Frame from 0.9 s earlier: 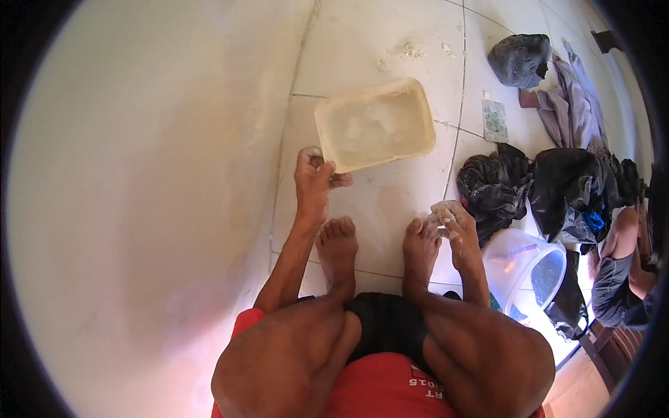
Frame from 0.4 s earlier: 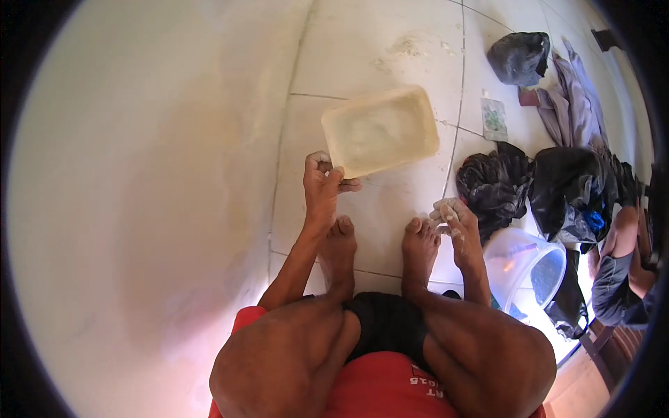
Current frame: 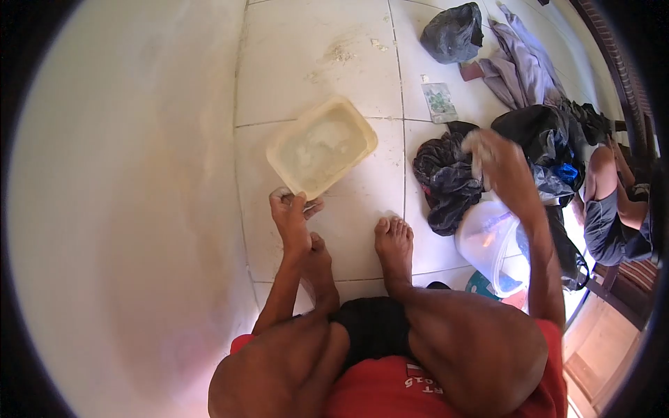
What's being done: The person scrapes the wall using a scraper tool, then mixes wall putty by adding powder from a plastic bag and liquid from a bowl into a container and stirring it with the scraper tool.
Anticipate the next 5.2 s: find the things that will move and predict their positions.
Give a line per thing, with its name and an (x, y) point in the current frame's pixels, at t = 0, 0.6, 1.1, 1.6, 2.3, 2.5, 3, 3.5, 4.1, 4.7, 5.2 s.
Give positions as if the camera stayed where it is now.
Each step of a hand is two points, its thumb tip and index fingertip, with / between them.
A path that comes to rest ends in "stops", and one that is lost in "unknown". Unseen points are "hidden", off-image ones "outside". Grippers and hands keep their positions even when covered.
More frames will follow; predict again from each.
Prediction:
flat putty-stained scraper: (440, 102) (443, 102) (447, 97) (442, 92) (347, 131) (351, 130) (349, 126) (334, 151) (335, 146) (336, 141) (334, 129)
left hand: (301, 194)/(292, 189) (300, 185)/(296, 191) (299, 193)/(294, 198) (303, 194)/(294, 198) (311, 192)/(300, 189) (311, 192)/(299, 190) (314, 191)/(302, 188) stops
right hand: (481, 153)/(472, 150) (442, 124)/(451, 112) (467, 108)/(466, 96) (448, 92)/(452, 85) (362, 124)/(358, 127) (364, 121)/(360, 124) (358, 130)/(362, 121) (346, 154)/(342, 146) (350, 148)/(342, 139) (347, 145)/(341, 134) (348, 134)/(341, 125)

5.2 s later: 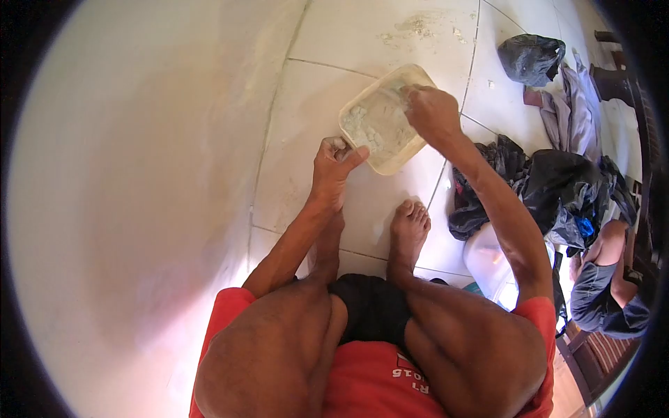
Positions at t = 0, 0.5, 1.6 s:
flat putty-stained scraper: (398, 95) (400, 122) (430, 86)
left hand: (363, 149)/(348, 142) (365, 151)/(347, 140) (361, 150)/(353, 115)
right hand: (412, 105)/(407, 94) (412, 130)/(399, 126) (444, 92)/(442, 79)

